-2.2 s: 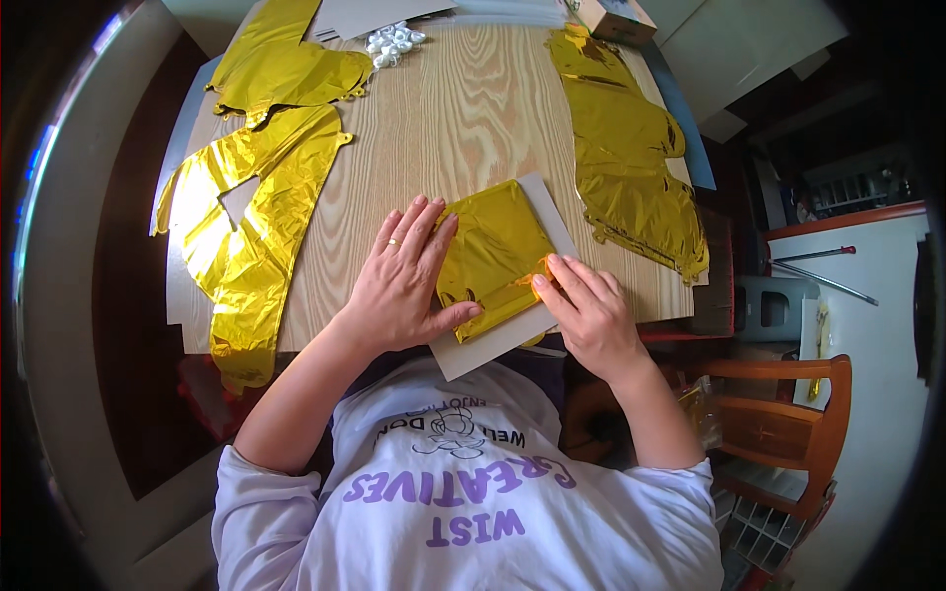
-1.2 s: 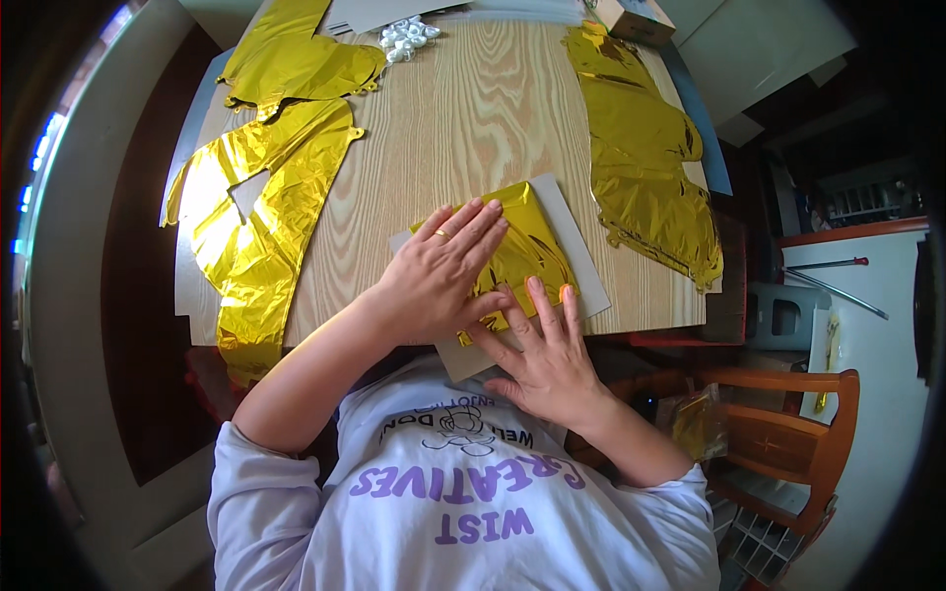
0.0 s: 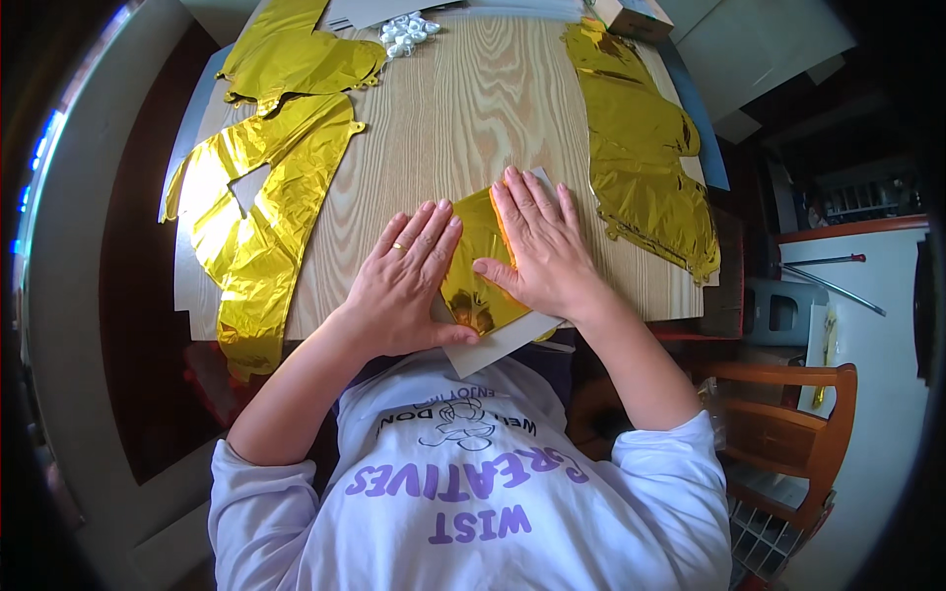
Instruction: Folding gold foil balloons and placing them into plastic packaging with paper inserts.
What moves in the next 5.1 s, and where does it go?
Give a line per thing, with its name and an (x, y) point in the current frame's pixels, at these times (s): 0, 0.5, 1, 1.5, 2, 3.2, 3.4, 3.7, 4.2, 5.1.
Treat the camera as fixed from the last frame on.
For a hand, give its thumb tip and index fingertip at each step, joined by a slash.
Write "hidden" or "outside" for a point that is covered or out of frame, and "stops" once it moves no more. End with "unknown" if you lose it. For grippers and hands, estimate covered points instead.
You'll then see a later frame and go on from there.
folded gold foil balloon: (482, 263) (484, 240) (484, 242) (478, 245) (477, 243) (459, 245) (459, 244) (470, 243) (473, 244) (479, 223)
gray paper insert card: (485, 273) (483, 253) (488, 265) (627, 115) (457, 256) (456, 253) (454, 251) (457, 265) stops
left hand: (474, 338)/(455, 217) (508, 246)/(461, 174) (498, 247)/(464, 175) (492, 260)/(467, 178) (485, 253)/(464, 181) (426, 317)/(435, 274) (425, 318)/(439, 289) (431, 316)/(445, 274) (428, 313)/(443, 277) (413, 236)/(425, 223)
right hand: (478, 266)/(504, 184) (494, 231)/(526, 173) (548, 211)/(549, 203) (714, 117)/(708, 106) (521, 165)/(518, 160) (480, 259)/(482, 188) unknown

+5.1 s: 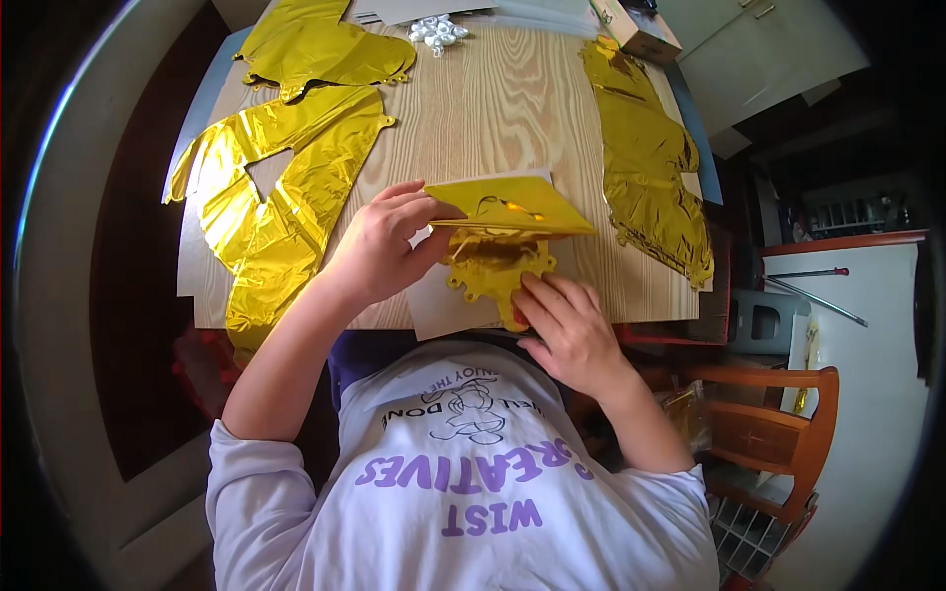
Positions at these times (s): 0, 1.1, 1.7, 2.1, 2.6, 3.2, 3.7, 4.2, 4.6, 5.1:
folded gold foil balloon: (506, 222) (516, 209) (495, 238) (493, 231) (483, 245) (494, 248) (499, 239) stops
gray paper insert card: (466, 281) (477, 265) (479, 242) (481, 242) (472, 253) (482, 251) (488, 243) stops
left hand: (444, 230)/(456, 218) (452, 223)/(461, 208) (454, 299)/(468, 259) (475, 270)/(462, 189) (501, 317)/(450, 211) (480, 308)/(475, 193) (510, 277)/(482, 177) (508, 289)/(477, 193) (504, 291)/(486, 209) (492, 264)/(480, 194)
right hand: (530, 333)/(523, 293) (490, 273)/(499, 243) (534, 291)/(521, 249) (525, 272)/(520, 198) (475, 238)/(467, 173) (508, 234)/(517, 173) (508, 234)/(526, 181) (509, 241)/(527, 181) outside outside

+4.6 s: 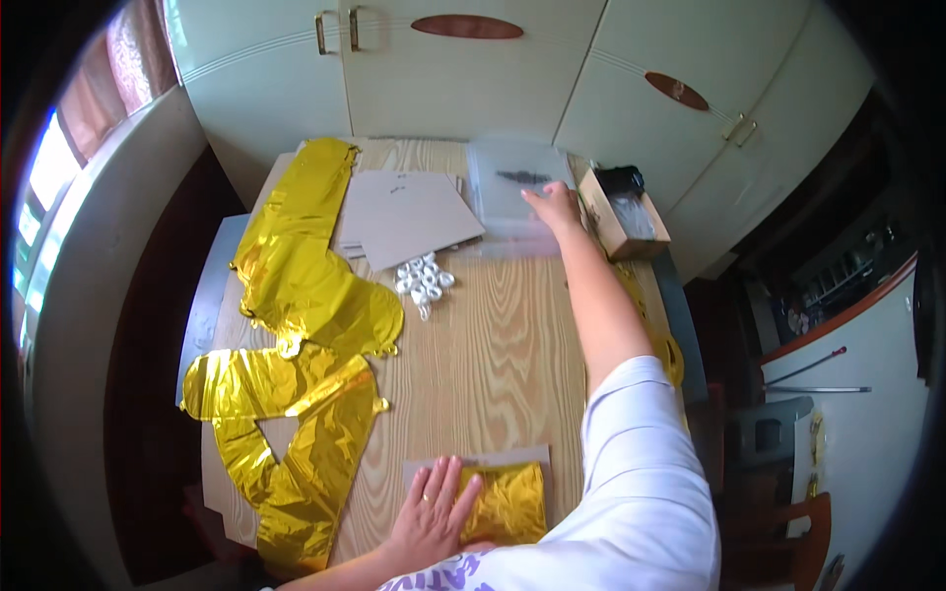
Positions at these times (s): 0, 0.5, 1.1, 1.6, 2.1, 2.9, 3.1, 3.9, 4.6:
folded gold foil balloon: (500, 504) (500, 504) (500, 504) (500, 504) (500, 504) (500, 504) (500, 504) (482, 562) (496, 542)
gray paper insert card: (480, 501) (480, 501) (480, 501) (480, 501) (480, 501) (480, 501) (480, 501) (470, 553) (485, 533)
clear plastic bag with warning text: (519, 195) (509, 197) (483, 394) (473, 404) (464, 375) (480, 392) (479, 384) (485, 426) (477, 468)
left hand: (490, 542)/(473, 477) (478, 533)/(465, 478) (452, 395)/(430, 348) (443, 426)/(431, 384) (465, 412)/(461, 394) (456, 367)/(447, 363) (463, 392)/(458, 385) (464, 425)/(459, 421) (442, 495)/(469, 468)
right hand: (523, 198)/(546, 192) (537, 188)/(545, 195) (499, 409)/(500, 380) (506, 398)/(505, 399) (484, 418)/(499, 389) (485, 434)/(484, 422) (491, 431)/(497, 416) (496, 547)/(507, 526) (518, 569)/(505, 551)

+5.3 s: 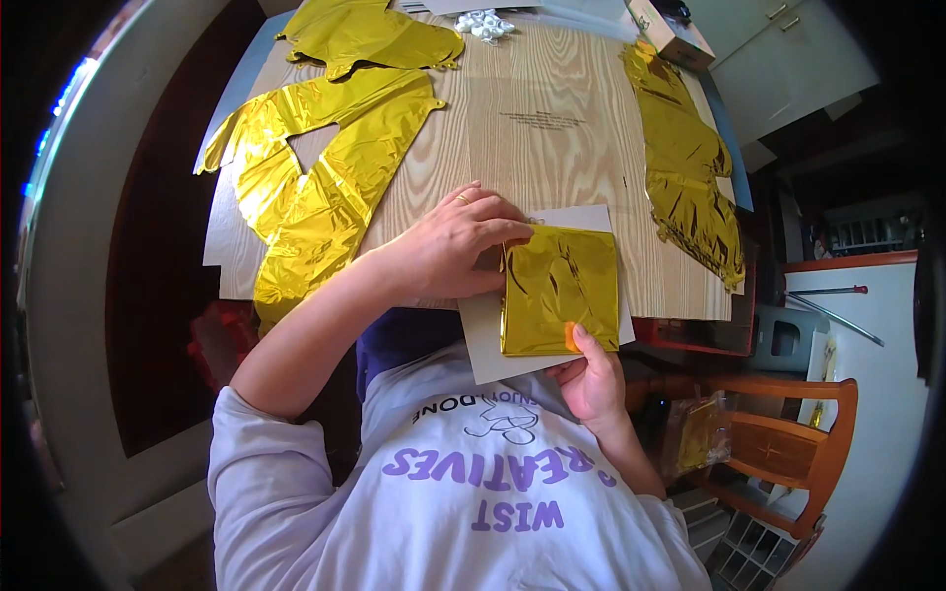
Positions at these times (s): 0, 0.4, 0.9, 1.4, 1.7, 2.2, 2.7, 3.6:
folded gold foil balloon: (560, 291) (561, 291) (560, 292) (569, 310) (577, 298) (568, 275) (572, 252) (594, 221)
gray paper insert card: (544, 293) (544, 293) (546, 294) (555, 307) (566, 297) (556, 278) (550, 278) (544, 278)
left hand: (494, 269)/(528, 234) (495, 269)/(528, 229) (479, 250)/(505, 210) (500, 188)/(498, 173) (508, 236)/(521, 215) (494, 269)/(538, 246) (508, 270)/(551, 233) (543, 215)/(565, 198)
right hand: (581, 326)/(568, 305) (581, 326)/(567, 307) (578, 327)/(571, 304) (594, 340)/(589, 314) (600, 329)/(588, 305) (606, 344)/(606, 314) (616, 288)/(602, 262) (542, 258)/(527, 236)

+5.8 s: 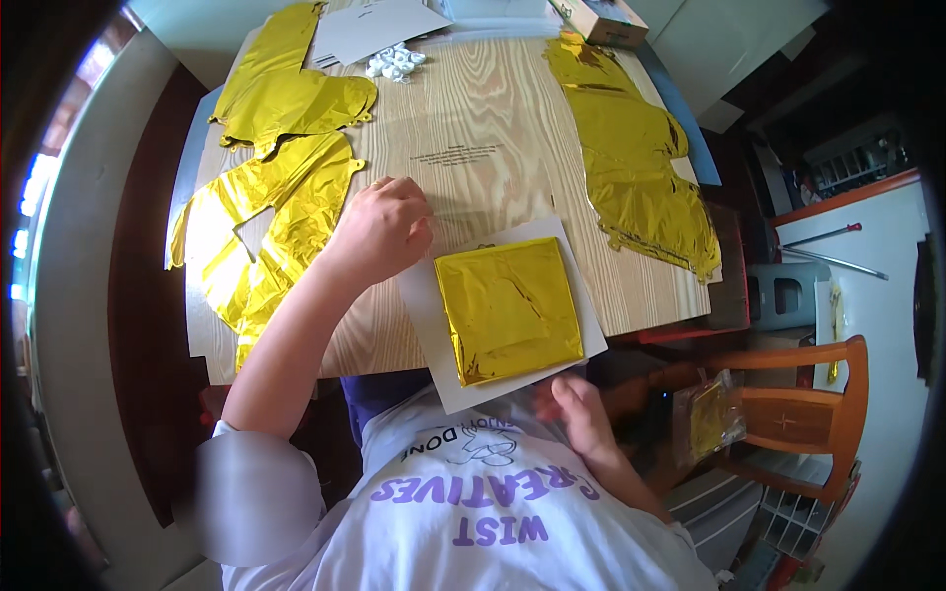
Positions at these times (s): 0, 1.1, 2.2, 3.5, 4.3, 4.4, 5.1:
folded gold foil balloon: (510, 310) (532, 314) (461, 404) (490, 383) (491, 314) (490, 312) (456, 291)
gray paper insert card: (501, 313) (523, 317) (457, 403) (478, 378) (479, 311) (480, 309) (446, 290)
clear plastic bag with warning text: (466, 179) (463, 227) (434, 323) (474, 362) (478, 307) (479, 306) (445, 289)
left hand: (419, 223)/(424, 216) (435, 275)/(426, 273) (389, 362)/(415, 325) (390, 430)/(406, 385) (430, 394)/(432, 380) (432, 392)/(435, 382) (447, 374)/(433, 303)
right hand: (551, 379)/(543, 383) (558, 358)/(548, 347) (593, 412)/(541, 381) (587, 394)/(556, 405) (552, 383)/(545, 356) (552, 378)/(546, 364) (526, 360)/(527, 326)

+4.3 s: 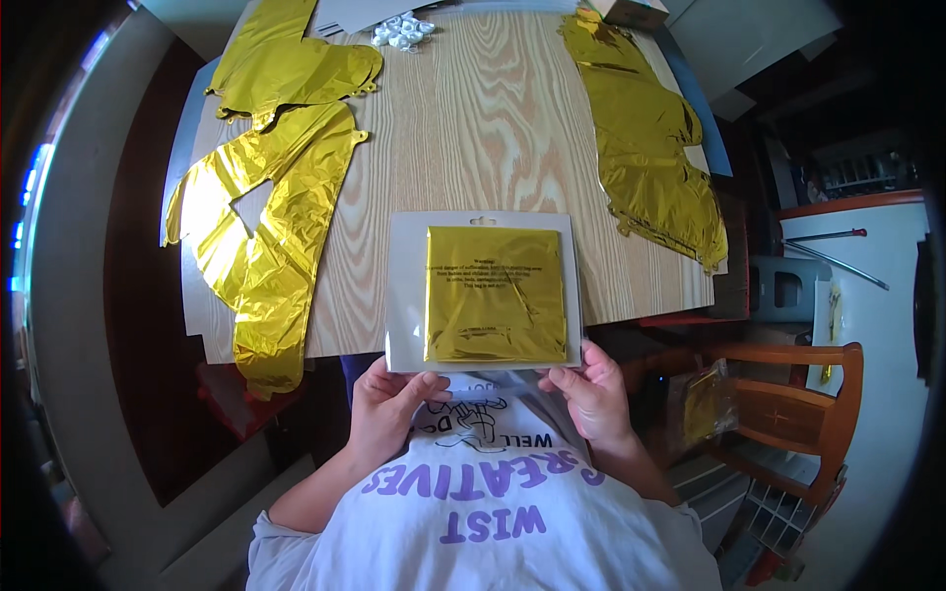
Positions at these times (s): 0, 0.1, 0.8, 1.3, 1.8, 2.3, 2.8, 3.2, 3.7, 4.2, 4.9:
folded gold foil balloon: (495, 294) (494, 291) (460, 270) (458, 256) (468, 255) (469, 264) (459, 251) stops
gray paper insert card: (483, 291) (484, 289) (450, 269) (445, 257) (454, 256) (456, 264) (448, 252) (447, 248) (449, 257) stops
clear plastic bag with warning text: (483, 288) (484, 287) (450, 269) (445, 257) (454, 254) (456, 262) (448, 249) (447, 247) (449, 257) (457, 252) (456, 252)
thin clear straw: hidden hidden hidden hidden hidden hidden hidden hidden (537, 268) (541, 270) (537, 248)
left hand: (431, 375)/(433, 360) (433, 373)/(436, 361) (449, 355)/(437, 284) (446, 340)/(474, 293) (455, 340)/(483, 302) (463, 340)/(475, 309) (466, 336)/(471, 320) (461, 321)/(466, 309) (463, 326)/(465, 317) (485, 336)/(515, 321) (492, 333)/(533, 311)
right hand: (554, 367)/(548, 339) (554, 362)/(548, 347) (529, 343)/(533, 309) (540, 317)/(534, 297) (512, 116)/(514, 121) (463, 20)/(460, 18) (559, 143)/(557, 135) (550, 342)/(549, 333) (544, 315)/(537, 278) (554, 325)/(556, 304) (562, 335)/(565, 326)

